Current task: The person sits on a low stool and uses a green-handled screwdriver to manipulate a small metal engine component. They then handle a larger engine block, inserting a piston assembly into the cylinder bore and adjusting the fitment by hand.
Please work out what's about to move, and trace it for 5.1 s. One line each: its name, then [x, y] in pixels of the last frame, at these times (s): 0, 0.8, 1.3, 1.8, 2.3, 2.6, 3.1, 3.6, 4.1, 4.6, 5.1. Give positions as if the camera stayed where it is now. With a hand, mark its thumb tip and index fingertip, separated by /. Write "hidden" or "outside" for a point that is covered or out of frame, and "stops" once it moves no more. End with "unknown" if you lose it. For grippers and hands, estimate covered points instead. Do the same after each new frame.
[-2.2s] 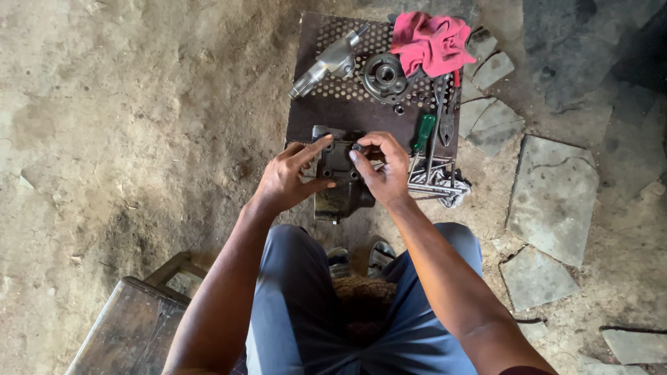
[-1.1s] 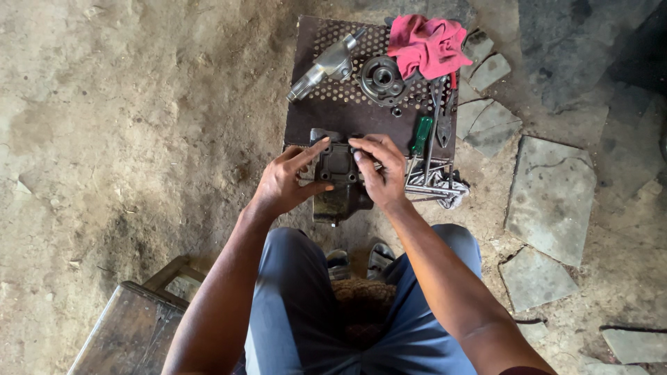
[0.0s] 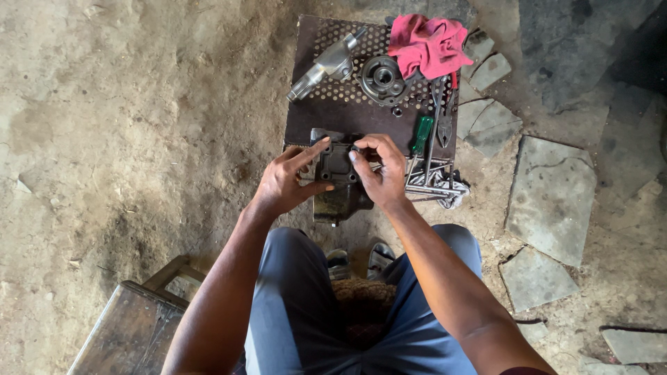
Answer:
right hand: [353, 153]/[357, 144] [357, 155]/[354, 142] [356, 155]/[353, 144] [356, 155]/[353, 144] [356, 154]/[356, 146] [359, 154]/[354, 144] [358, 154]/[355, 145] [356, 154]/[355, 147] [355, 154]/[357, 147] [355, 154]/[358, 146] [431, 112]/[436, 98]

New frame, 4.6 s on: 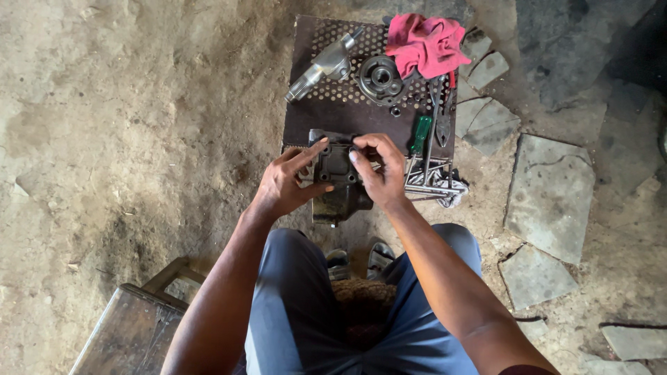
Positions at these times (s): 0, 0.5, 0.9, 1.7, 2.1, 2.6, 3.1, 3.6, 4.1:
small dark bolt: hidden hidden hidden hidden hidden [340, 161] [316, 140] [318, 147] [325, 168]
small dark bolt: hidden hidden hidden hidden hidden [347, 162] [363, 164] [362, 171] [366, 166]
left hand: [329, 192]/[325, 140] [332, 188]/[328, 141] [332, 190]/[327, 142] [333, 190]/[327, 142] [332, 191]/[327, 143] [335, 173]/[336, 145] [314, 147]/[313, 134] [319, 149]/[320, 136] [326, 173]/[326, 162]
right hand: [353, 153]/[356, 145] [429, 109]/[433, 95] [425, 110]/[428, 101] [419, 105]/[421, 92] [422, 99]/[425, 93] [351, 168]/[349, 156] [369, 170]/[362, 158] [366, 174]/[366, 166] [370, 170]/[373, 161]

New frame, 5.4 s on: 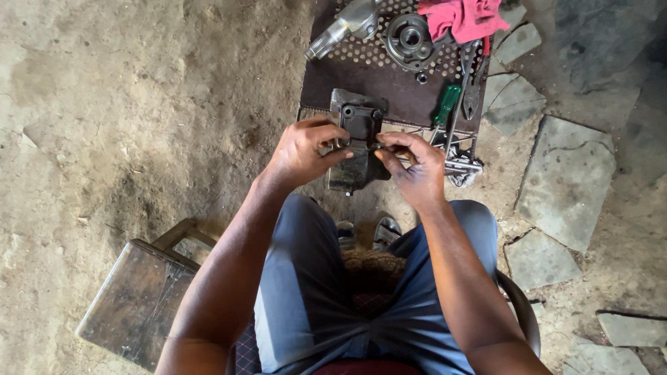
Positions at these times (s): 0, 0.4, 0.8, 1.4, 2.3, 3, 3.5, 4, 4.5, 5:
right hand: [380, 152]/[383, 138] [373, 154]/[377, 141] [370, 152]/[375, 139] [372, 156]/[374, 144] [368, 153]/[381, 143] stops

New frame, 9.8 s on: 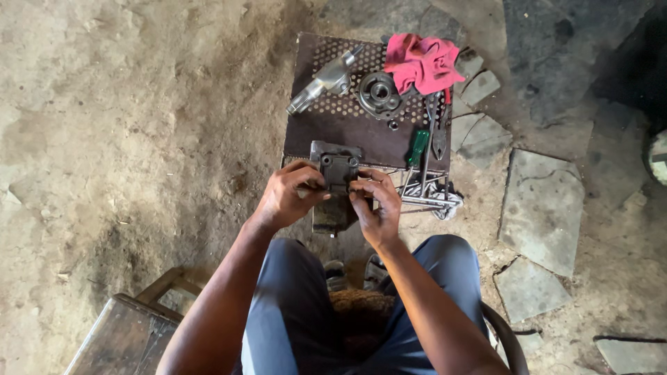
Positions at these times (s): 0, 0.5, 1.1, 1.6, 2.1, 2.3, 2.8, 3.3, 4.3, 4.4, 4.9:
right hand: [353, 195]/[357, 185] [353, 192]/[356, 184] [351, 189]/[354, 183] [350, 190]/[357, 184] [352, 189]/[353, 184] [351, 190]/[356, 185] [351, 188]/[358, 185] [351, 189]/[358, 188] [418, 130]/[422, 123] [415, 124]/[421, 116] [407, 122]/[412, 118]

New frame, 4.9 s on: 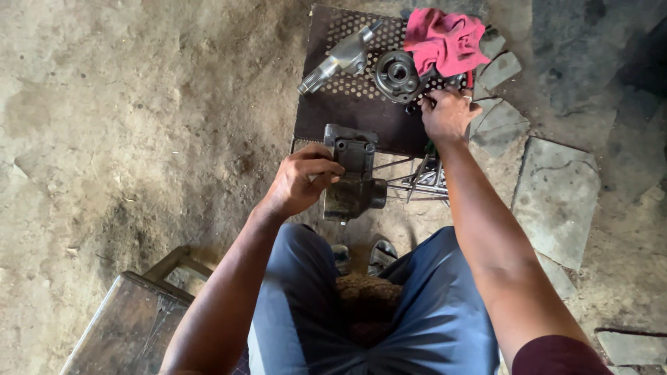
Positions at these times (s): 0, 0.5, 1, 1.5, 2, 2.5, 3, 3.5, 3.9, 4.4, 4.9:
small dark bolt: [425, 98] [433, 100] [338, 138] stops
right hand: [424, 103]/[429, 98] [435, 101]/[437, 97] [347, 141]/[343, 131] [341, 146]/[338, 137] [339, 149]/[342, 136] [341, 148]/[336, 134] [343, 147]/[336, 134] [344, 150]/[336, 135] [341, 154]/[341, 132] stops

